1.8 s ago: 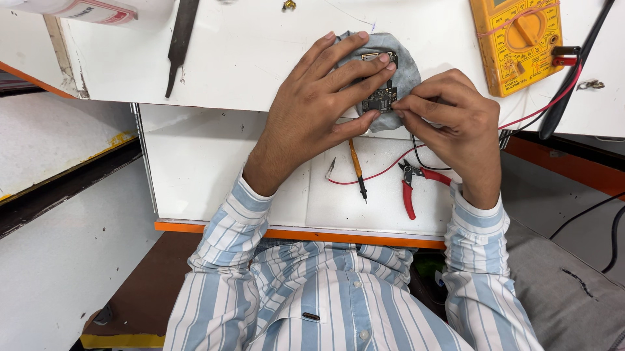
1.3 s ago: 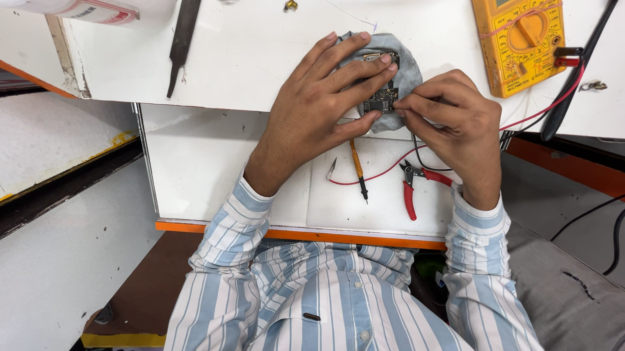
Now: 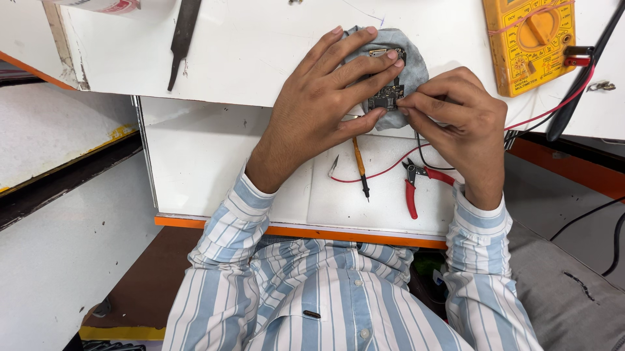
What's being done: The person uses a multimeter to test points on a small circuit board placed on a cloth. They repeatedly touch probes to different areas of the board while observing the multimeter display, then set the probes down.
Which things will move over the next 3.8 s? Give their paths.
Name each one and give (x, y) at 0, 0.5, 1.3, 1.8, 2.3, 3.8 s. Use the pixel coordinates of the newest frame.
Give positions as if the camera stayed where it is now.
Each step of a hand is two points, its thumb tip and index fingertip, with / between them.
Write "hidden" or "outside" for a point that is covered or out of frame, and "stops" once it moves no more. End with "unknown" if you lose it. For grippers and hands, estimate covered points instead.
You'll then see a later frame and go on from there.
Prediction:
small metal scalpel blade: (397, 106) (397, 107) (398, 106) (396, 105) (399, 103) (399, 83)
left hand: (384, 117)/(398, 71) (385, 117)/(399, 71) (385, 117)/(399, 71) (385, 116)/(400, 70) (386, 114)/(401, 67) (391, 92)/(409, 46)
right hand: (403, 112)/(403, 99) (403, 111)/(401, 100) (404, 108)/(402, 99) (404, 107)/(402, 95) (407, 105)/(407, 98) (410, 84)/(406, 72)

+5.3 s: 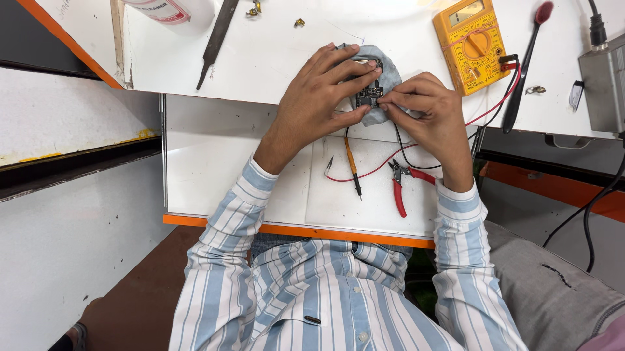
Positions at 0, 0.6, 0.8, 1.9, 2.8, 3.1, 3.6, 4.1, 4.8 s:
small metal scalpel blade: (379, 103) (404, 68) (412, 57) (408, 66) stops
black toothbrush with red bristles: (524, 66) (524, 66) (524, 66) (386, 128) (396, 118) (389, 113) (391, 109) (545, 94) (532, 70)
left hand: (368, 112)/(378, 75) (367, 111)/(378, 76) (368, 112)/(377, 74) (368, 113)/(382, 68) (369, 116)/(379, 70) (372, 115)/(382, 66) (367, 120)/(370, 49) (368, 123)/(358, 39) (366, 128)/(354, 42)
right hand: (384, 108)/(381, 99) (398, 93)/(396, 81) (420, 86)/(419, 64) (396, 139)/(399, 115) (395, 146)/(395, 119) (392, 146)/(391, 119) (401, 146)/(400, 121) (538, 112)/(552, 82) (534, 89)/(545, 73)

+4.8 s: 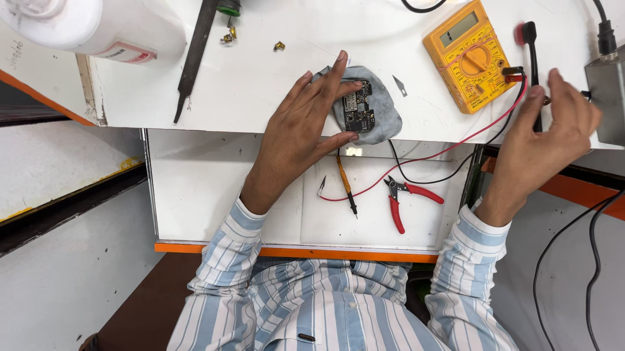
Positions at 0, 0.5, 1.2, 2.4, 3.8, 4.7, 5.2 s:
black toothbrush with red bristles: (535, 80) (533, 81) (533, 81) (568, 95) (430, 173) (389, 186) (360, 199)
white plastic cleaner bottle with red label: (103, 26) (103, 26) (103, 26) (103, 26) (103, 26) (103, 26) (258, 100)
left hand: (359, 144)/(341, 61) (357, 147)/(348, 71) (359, 149)/(349, 76) (360, 150)/(347, 76) (363, 142)/(367, 87) (235, 59)/(134, 52) (264, 102)/(228, 78)
right hand: (537, 97)/(549, 81) (504, 112)/(502, 103) (373, 160)/(380, 152) (536, 126)/(545, 108) (423, 171)/(434, 151) (392, 179)/(393, 152) (367, 187)/(355, 161)

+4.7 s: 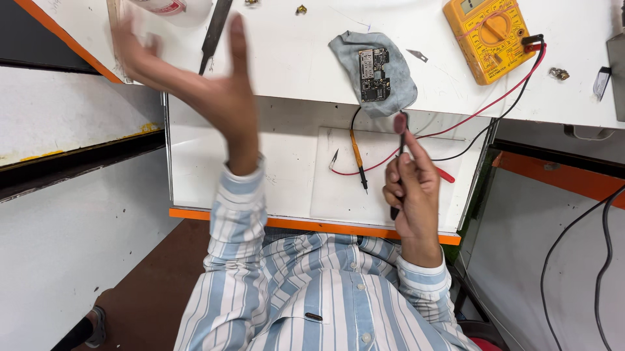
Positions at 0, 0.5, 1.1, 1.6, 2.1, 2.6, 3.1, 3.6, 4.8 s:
black toothbrush with red bristles: (400, 161) (371, 172) (374, 183) (369, 183) (408, 150) (392, 112) (383, 113) (381, 110) (567, 59)
white plastic cleaner bottle with red label: (166, 6) (279, 58) (303, 79) (305, 77) (207, 19) (177, 1) stops
left hand: (257, 23)/(163, 8) (282, 71)/(250, 39) (306, 92)/(328, 85) (305, 90)/(335, 92) (251, 36)/outside (312, 66)/(268, 32) (368, 104)/(371, 65) (368, 103)/(369, 65) (365, 106)/(368, 70)
right hand: (404, 156)/(406, 130) (378, 163)/(367, 138) (381, 170)/(370, 144) (377, 174)/(366, 146) (402, 152)/(408, 120) (394, 142)/(393, 104) (393, 147)/(389, 107) (392, 148)/(389, 111) (560, 94)/(566, 60)

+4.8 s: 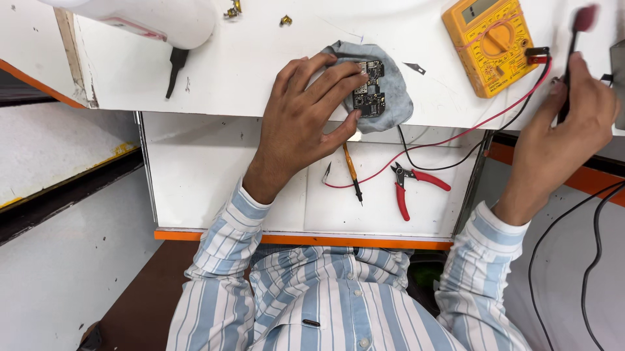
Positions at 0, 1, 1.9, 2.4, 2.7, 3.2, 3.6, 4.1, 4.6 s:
small metal scalpel blade: (415, 68) (409, 120) hidden hidden hidden hidden hidden hidden hidden
black toothbrush with red bristles: (569, 68) (552, 73) hidden hidden hidden hidden hidden hidden hidden
left hand: (358, 115)/(360, 79) (363, 126)/(364, 89) (367, 129)/(371, 92) stops
right hand: (560, 103)/(568, 69) (420, 136)/(421, 127) (393, 130)/(392, 120) stops

